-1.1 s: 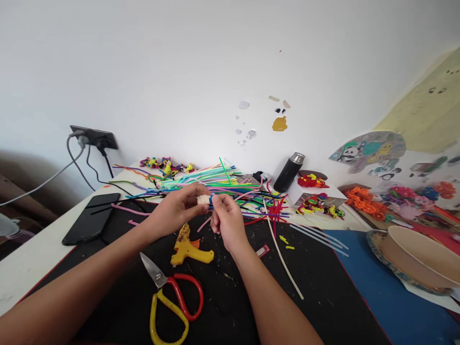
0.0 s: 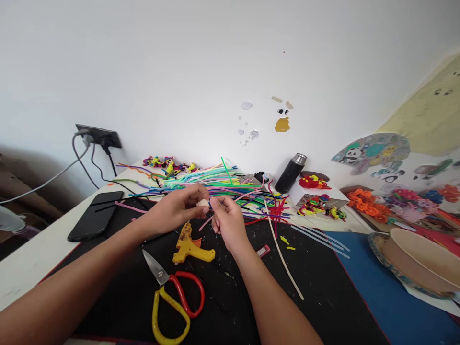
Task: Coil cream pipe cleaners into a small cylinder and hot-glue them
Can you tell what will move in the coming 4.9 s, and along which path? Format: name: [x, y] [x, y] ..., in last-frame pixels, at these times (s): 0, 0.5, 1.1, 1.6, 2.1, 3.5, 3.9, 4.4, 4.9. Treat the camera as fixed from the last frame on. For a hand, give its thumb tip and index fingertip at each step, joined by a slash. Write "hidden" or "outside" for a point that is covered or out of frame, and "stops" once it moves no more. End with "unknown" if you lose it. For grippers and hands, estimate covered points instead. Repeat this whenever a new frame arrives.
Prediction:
small cream and blue pipe cleaner coil: [205, 204] [206, 198] [207, 199] [205, 199] [206, 200] [208, 207] [214, 220] [214, 223] [212, 229]
long cream pipe cleaner: [280, 254] [280, 254] [280, 254] [281, 259] [296, 297] [150, 296] [142, 294] [141, 295] [170, 296]
left hand: [211, 209]/[208, 204] [209, 203]/[210, 190] [210, 205]/[213, 195] [208, 205]/[211, 196] [210, 207]/[215, 197] [210, 210]/[213, 215] [215, 222]/[220, 226] [220, 230]/[221, 232] [216, 239]/[216, 240]
right hand: [212, 197]/[212, 205] [220, 198]/[219, 208] [263, 216]/[264, 221] [270, 225]/[271, 227] [273, 251]/[279, 260] [228, 216]/[225, 222] [234, 210]/[237, 220] [229, 213]/[234, 226] [225, 214]/[228, 225]

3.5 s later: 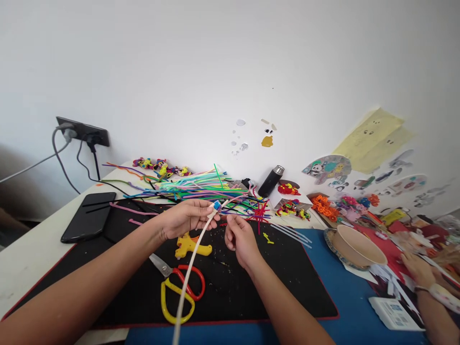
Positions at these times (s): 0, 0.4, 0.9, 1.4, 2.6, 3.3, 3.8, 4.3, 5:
small cream and blue pipe cleaner coil: [214, 207] [219, 217] [220, 220] [218, 224] [205, 193] [207, 194] [205, 191] [201, 188] [204, 192]
long cream pipe cleaner: [190, 266] [185, 265] [183, 267] [202, 266] [172, 245] [178, 243] [176, 238] [189, 220] [203, 222]
yellow hot glue gun: [188, 246] [188, 246] [188, 246] [188, 246] [188, 246] [184, 245] [216, 220] [227, 205] [239, 203]
left hand: [217, 209]/[217, 214] [221, 218]/[223, 223] [226, 224]/[224, 227] [222, 231]/[220, 233] [206, 194]/[208, 194] [209, 197]/[210, 197] [206, 194]/[208, 193] [204, 190]/[203, 190] [208, 194]/[206, 197]
right hand: [228, 215]/[222, 221] [233, 210]/[233, 219] [228, 212]/[231, 223] [225, 213]/[226, 223] [188, 248]/[194, 235] [188, 255]/[190, 242] [214, 219]/[213, 223] [233, 202]/[223, 209] [242, 198]/[228, 206]

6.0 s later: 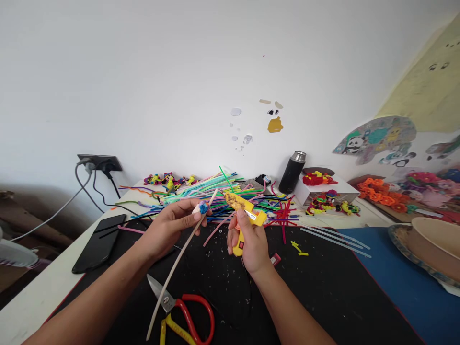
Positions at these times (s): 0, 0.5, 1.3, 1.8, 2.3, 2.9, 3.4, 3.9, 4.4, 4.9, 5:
right hand: [240, 209]/[230, 229] [239, 209]/[230, 231] [239, 208]/[231, 232] [237, 210]/[230, 233] [237, 209]/[230, 233] [235, 209]/[229, 235] [234, 210]/[230, 238] [233, 211]/[228, 239] stops

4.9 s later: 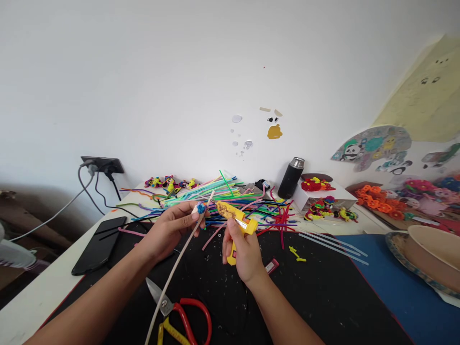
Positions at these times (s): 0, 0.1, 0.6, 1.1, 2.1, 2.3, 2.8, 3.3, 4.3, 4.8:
small cream and blue pipe cleaner coil: [199, 209] [199, 209] [199, 208] [198, 208] [192, 203] [196, 205] [205, 216] [209, 219] [211, 223] [206, 219]
long cream pipe cleaner: [175, 265] [175, 264] [175, 265] [174, 266] [180, 265] [177, 267] [196, 269] [209, 271] [210, 274] [203, 271]
yellow hot glue gun: [236, 222] [235, 222] [235, 222] [231, 223] [194, 257] [180, 277] stops
left hand: [201, 215]/[205, 215] [202, 215]/[205, 215] [202, 213]/[205, 214] [201, 213]/[203, 215] [195, 207]/[200, 209] [198, 211]/[202, 209] [208, 220]/[211, 218] [211, 225]/[216, 221] [214, 229]/[219, 221] [208, 225]/[214, 220]
right hand: [230, 217]/[226, 241] [229, 217]/[225, 241] [229, 218]/[224, 242] [224, 219]/[219, 239] [187, 270]/[195, 260] [197, 244]/[197, 248] [217, 223]/[205, 236] [212, 228]/[207, 244] [207, 233]/[214, 247] [217, 224]/[210, 238]

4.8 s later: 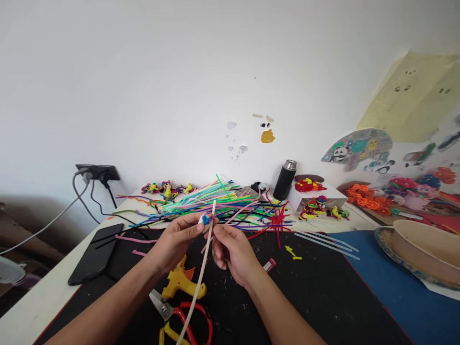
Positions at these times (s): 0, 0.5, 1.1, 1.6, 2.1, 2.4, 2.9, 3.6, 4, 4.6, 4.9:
small cream and blue pipe cleaner coil: [204, 220] [203, 217] [198, 209] [197, 208] [193, 209] [195, 213] [196, 214] stops
long cream pipe cleaner: [203, 270] [223, 271] [224, 272] [222, 273] [217, 276] [214, 279] stops
left hand: [207, 226]/[212, 221] [205, 220]/[208, 216] [199, 210]/[200, 198] [202, 213]/[202, 198] [202, 212]/[201, 203] [203, 216]/[205, 207] [202, 217]/[206, 207] [203, 219]/[208, 209] [200, 211]/[208, 210] stops
right hand: [215, 225]/[209, 239] [219, 222]/[215, 237] [218, 222]/[219, 239] [216, 224]/[217, 240] [208, 235]/[211, 253] [205, 242]/[206, 257] [204, 243]/[205, 257] [205, 243]/[205, 256] [206, 242]/[206, 256] [204, 244]/[206, 257] [203, 245]/[205, 257]

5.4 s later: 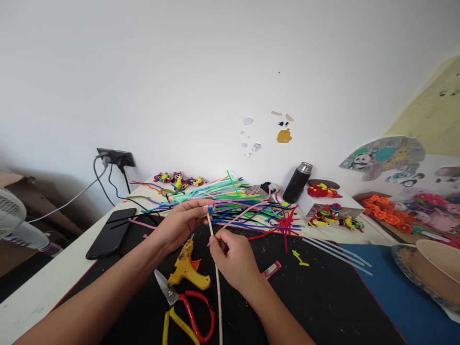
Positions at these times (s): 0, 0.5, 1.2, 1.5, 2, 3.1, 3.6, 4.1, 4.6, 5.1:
small cream and blue pipe cleaner coil: [208, 211] [207, 211] [204, 214] [205, 217] [210, 224] [212, 223] [206, 211] [217, 218] [219, 221] [219, 221]
long cream pipe cleaner: [218, 274] [218, 276] [219, 278] [220, 282] [221, 288] [212, 280] [207, 253] [210, 261] [210, 265] [209, 265]
left hand: [212, 209]/[214, 205] [211, 210]/[212, 204] [208, 210]/[211, 206] [207, 212]/[212, 207] [212, 220]/[219, 214] [216, 219]/[219, 212] [211, 208]/[210, 200] [220, 216]/[218, 208] [223, 219]/[220, 212] [222, 220]/[219, 211]
right hand: [211, 240]/[213, 252] [212, 239]/[212, 252] [215, 236]/[213, 247] [216, 234]/[217, 246] [219, 232]/[220, 244] [218, 229]/[218, 234] [222, 229]/[221, 235] [220, 226]/[219, 232] [219, 227]/[221, 236] [219, 226]/[222, 235]

